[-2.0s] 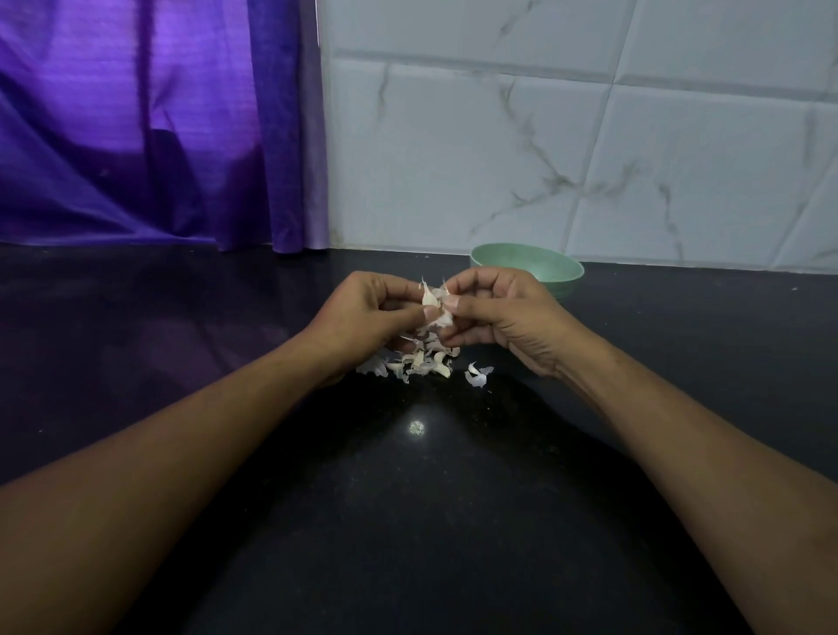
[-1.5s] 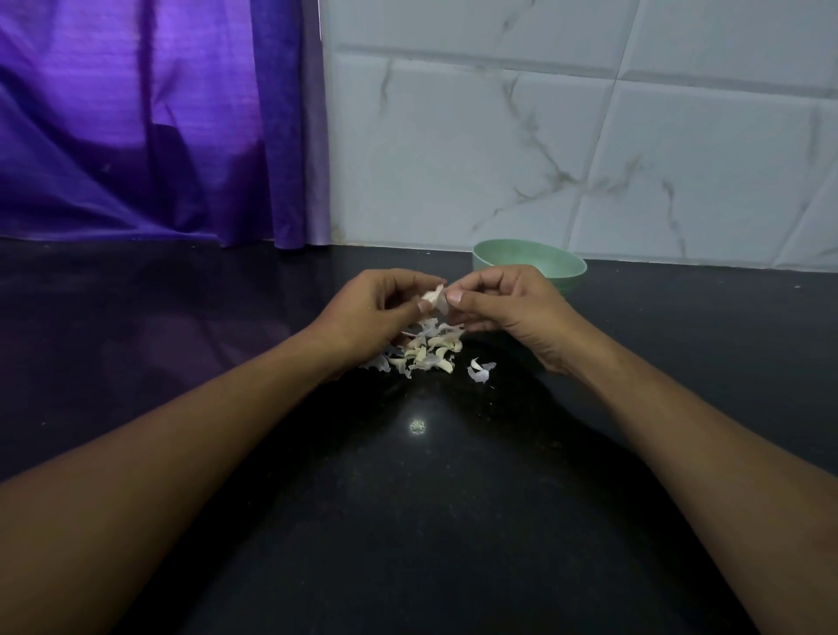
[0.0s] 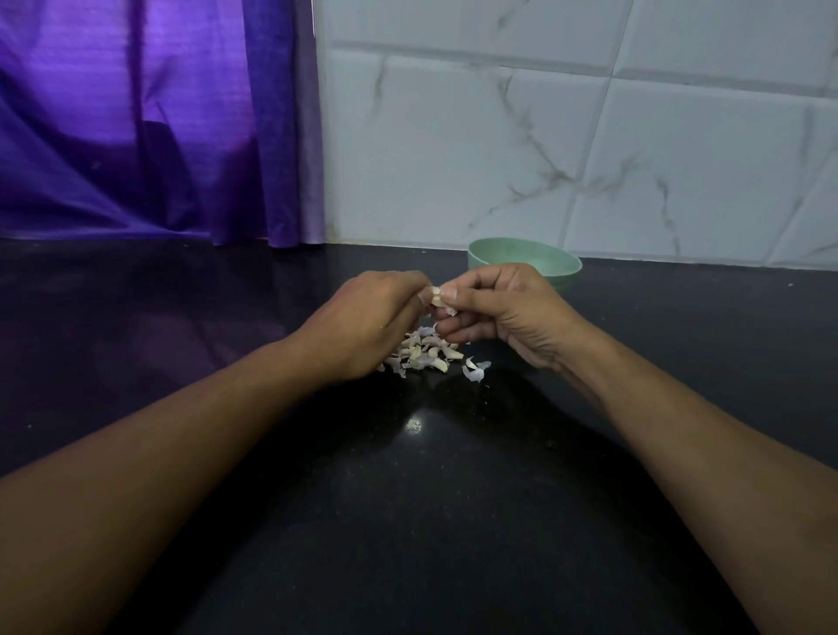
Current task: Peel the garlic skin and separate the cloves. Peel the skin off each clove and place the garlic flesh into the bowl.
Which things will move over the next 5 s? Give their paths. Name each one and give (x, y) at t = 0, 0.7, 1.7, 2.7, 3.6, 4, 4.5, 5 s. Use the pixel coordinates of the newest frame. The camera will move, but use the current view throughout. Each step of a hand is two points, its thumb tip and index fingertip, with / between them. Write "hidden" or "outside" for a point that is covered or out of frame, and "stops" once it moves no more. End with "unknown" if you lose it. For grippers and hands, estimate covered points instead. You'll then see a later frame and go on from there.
small garlic clove cluster: (439, 297) (449, 295) (426, 310) (427, 302) (429, 289) (430, 289) (430, 299) (425, 284)
left hand: (430, 290)/(416, 317) (384, 301)/(379, 273) (441, 317)/(433, 306) (427, 311)/(416, 286) (428, 299)/(420, 294) (432, 298)/(422, 289) (427, 305)/(420, 313) (419, 289)/(414, 301)
right hand: (444, 298)/(441, 302) (454, 291)/(449, 295) (439, 318)/(436, 309) (432, 319)/(421, 294) (432, 303)/(429, 279) (432, 302)/(428, 280) (432, 310)/(427, 295) (428, 294)/(424, 279)

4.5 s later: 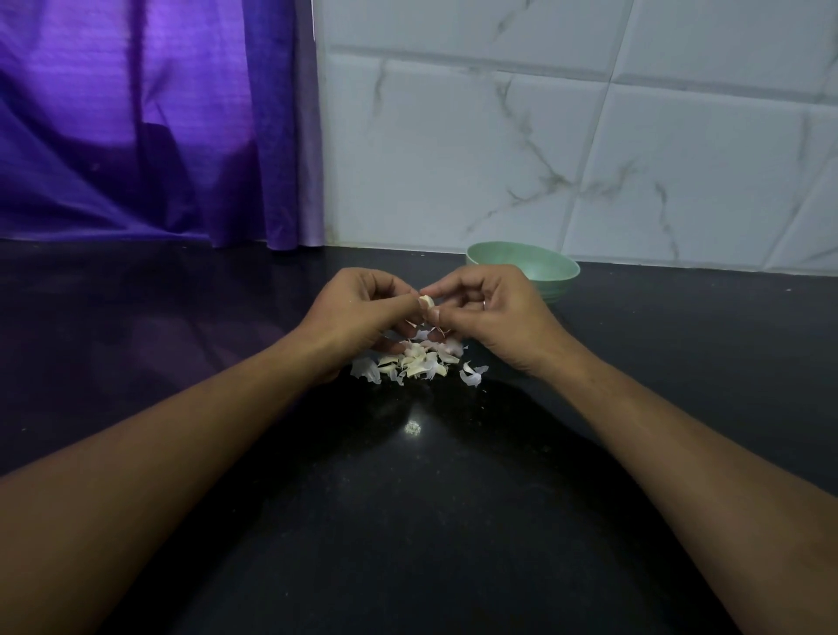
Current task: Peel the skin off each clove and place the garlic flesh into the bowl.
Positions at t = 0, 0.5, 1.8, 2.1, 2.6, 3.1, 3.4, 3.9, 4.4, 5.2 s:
single garlic clove: hidden hidden hidden hidden hidden hidden hidden hidden (436, 349) (434, 300)
pile of garlic cloves and skins: (418, 363) (418, 363) (418, 363) (418, 363) (418, 363) (418, 363) (418, 363) (418, 363) (421, 378) (421, 382)
left hand: (424, 308)/(417, 316) (417, 292)/(411, 304) (435, 296)/(426, 302) (431, 291)/(423, 295) (437, 280)/(439, 294) (423, 296)/(424, 302) (434, 319)/(425, 317) (411, 319)/(411, 314) (425, 348)/(425, 344) (426, 298)/(413, 316)
right hand: (429, 313)/(424, 298) (425, 298)/(422, 283) (432, 312)/(436, 298) (428, 310)/(429, 296) (432, 305)/(430, 293) (444, 320)/(445, 316) (445, 319)/(442, 318) (447, 320)/(441, 307) (435, 355)/(440, 348) (433, 311)/(431, 300)

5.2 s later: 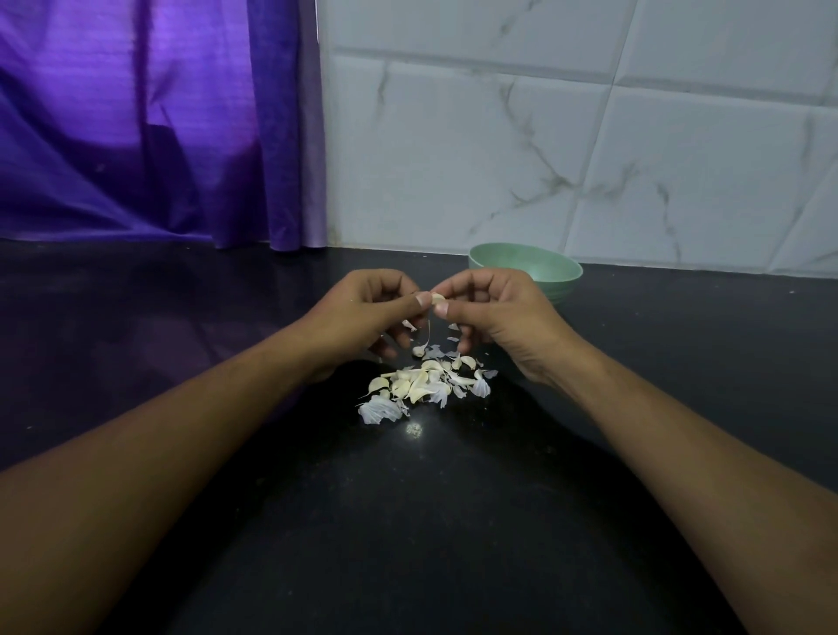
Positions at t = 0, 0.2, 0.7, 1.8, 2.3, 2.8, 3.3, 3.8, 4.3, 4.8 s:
single garlic clove: (437, 301) (440, 291) (438, 293) (431, 301) (434, 295) (436, 293) (429, 298) (437, 273) (432, 287) (431, 297)
left hand: (429, 299)/(416, 317) (429, 297)/(426, 315) (426, 289)/(420, 302) (428, 299)/(424, 317) (428, 296)/(427, 307) (425, 297)/(426, 307) (418, 303)/(417, 313) (420, 303)/(417, 312) (413, 300)/(397, 311) (427, 298)/(420, 299)
right hand: (436, 312)/(434, 301) (436, 302)/(431, 288) (435, 306)/(429, 287) (430, 307)/(435, 302) (434, 303)/(433, 289) (436, 303)/(436, 292) (431, 308)/(430, 297) (437, 288)/(435, 278) (440, 296)/(433, 291) (437, 305)/(437, 299)

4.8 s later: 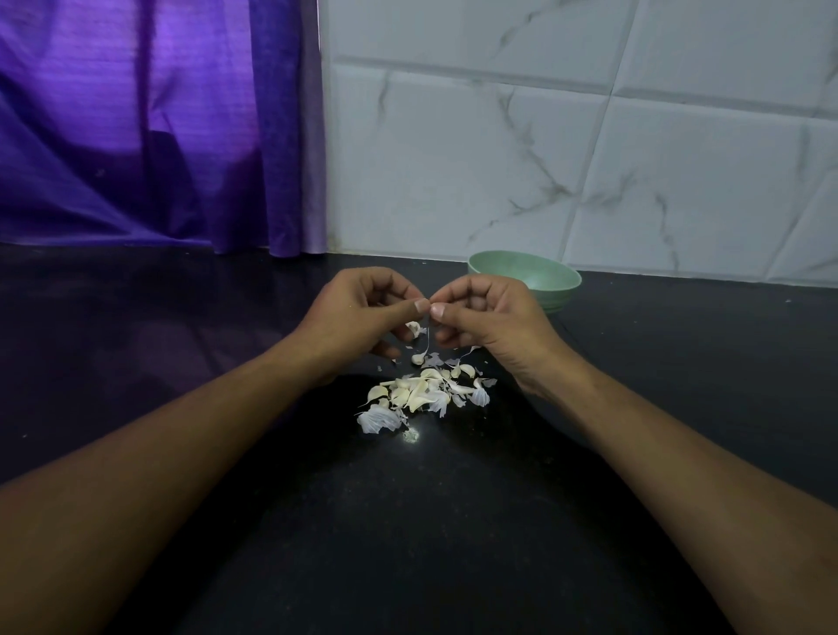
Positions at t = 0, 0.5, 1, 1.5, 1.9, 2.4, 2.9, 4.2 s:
single garlic clove: (431, 305) (432, 310) (433, 306) (433, 311) (444, 280) (436, 296) stops
right hand: (437, 313)/(437, 308) (431, 321)/(430, 309) (435, 319)/(436, 310) (436, 323)/(434, 314) (444, 295)/(442, 288) (442, 306)/(439, 298) (438, 311)/(429, 304) (437, 306)/(427, 290)

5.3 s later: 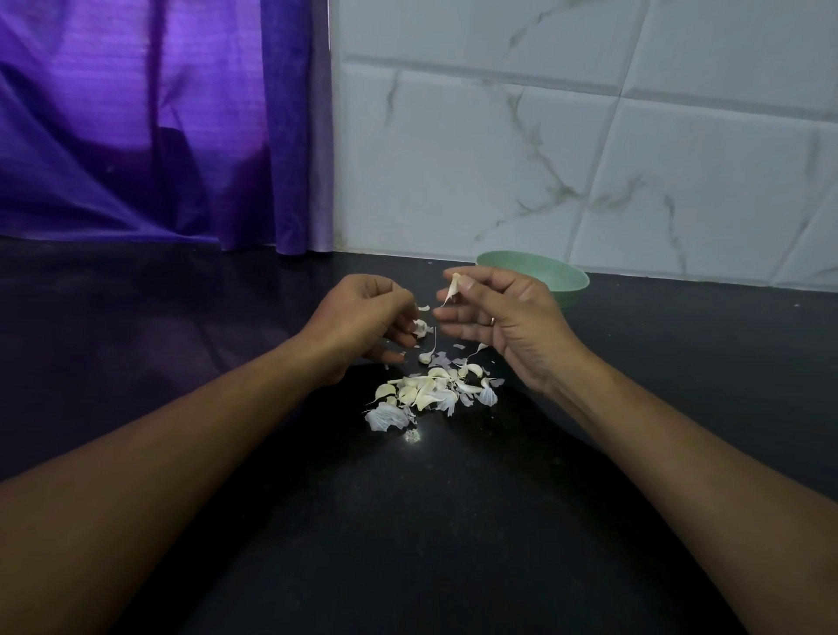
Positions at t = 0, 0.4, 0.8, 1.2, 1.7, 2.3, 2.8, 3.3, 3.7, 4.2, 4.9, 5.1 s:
single garlic clove: (454, 284) (441, 300) (438, 301) (438, 299) (442, 290) (454, 276) (455, 287) (440, 303) (440, 302) (435, 310) (434, 311) (439, 292)
left hand: (410, 306)/(418, 317) (426, 315)/(415, 310) (430, 299)/(431, 308) (430, 300)/(430, 307) (427, 302)/(423, 309) (422, 298)/(422, 309) (424, 307)/(418, 313) (434, 299)/(429, 306) (433, 302)/(431, 309) (423, 305)/(422, 315) stops
right hand: (460, 285)/(448, 280) (443, 312)/(440, 298) (441, 312)/(437, 301) (443, 311)/(435, 303) (443, 305)/(439, 296) (454, 283)/(452, 280) (457, 291)/(452, 280) (441, 308)/(439, 300) (439, 317)/(439, 302) (440, 318)/(436, 307) (434, 320)/(429, 310) (443, 302)/(437, 293)

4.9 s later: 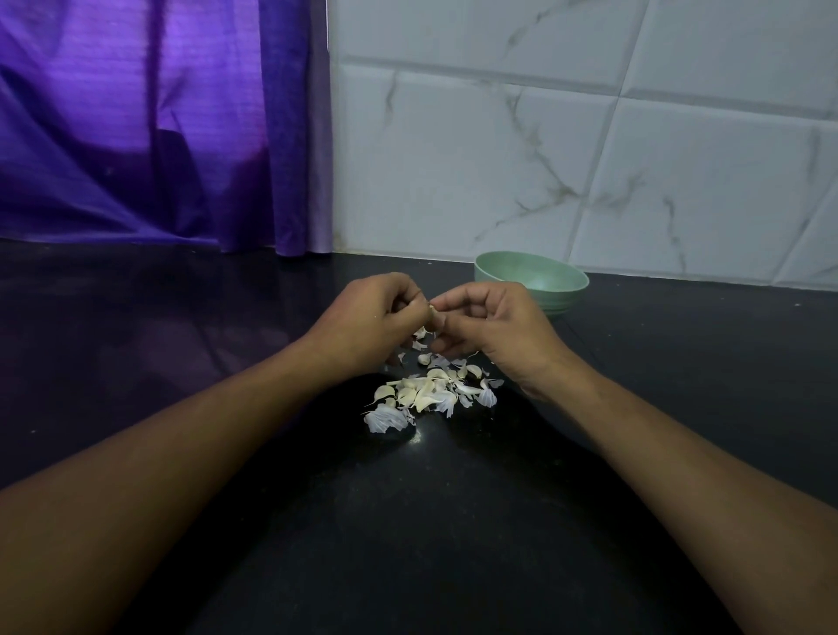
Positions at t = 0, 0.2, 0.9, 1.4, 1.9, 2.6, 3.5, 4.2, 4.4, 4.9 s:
single garlic clove: (433, 312) (438, 293) (440, 297) (446, 297) (459, 288) (437, 306) (453, 283) (438, 306) stops
left hand: (424, 302)/(420, 320) (418, 304)/(415, 322) (439, 305)/(432, 311) (432, 309)/(428, 311) (421, 316)/(421, 321) (423, 307)/(425, 313) (420, 311)/(418, 323) (437, 319)/(428, 310) (436, 312)/(427, 307) (437, 310)/(432, 305)
right hand: (433, 321)/(428, 311) (442, 303)/(436, 294) (440, 311)/(438, 299) (448, 302)/(451, 297) (461, 292)/(469, 284) (444, 311)/(446, 304) (449, 297)/(444, 289) (445, 312)/(447, 304) stops

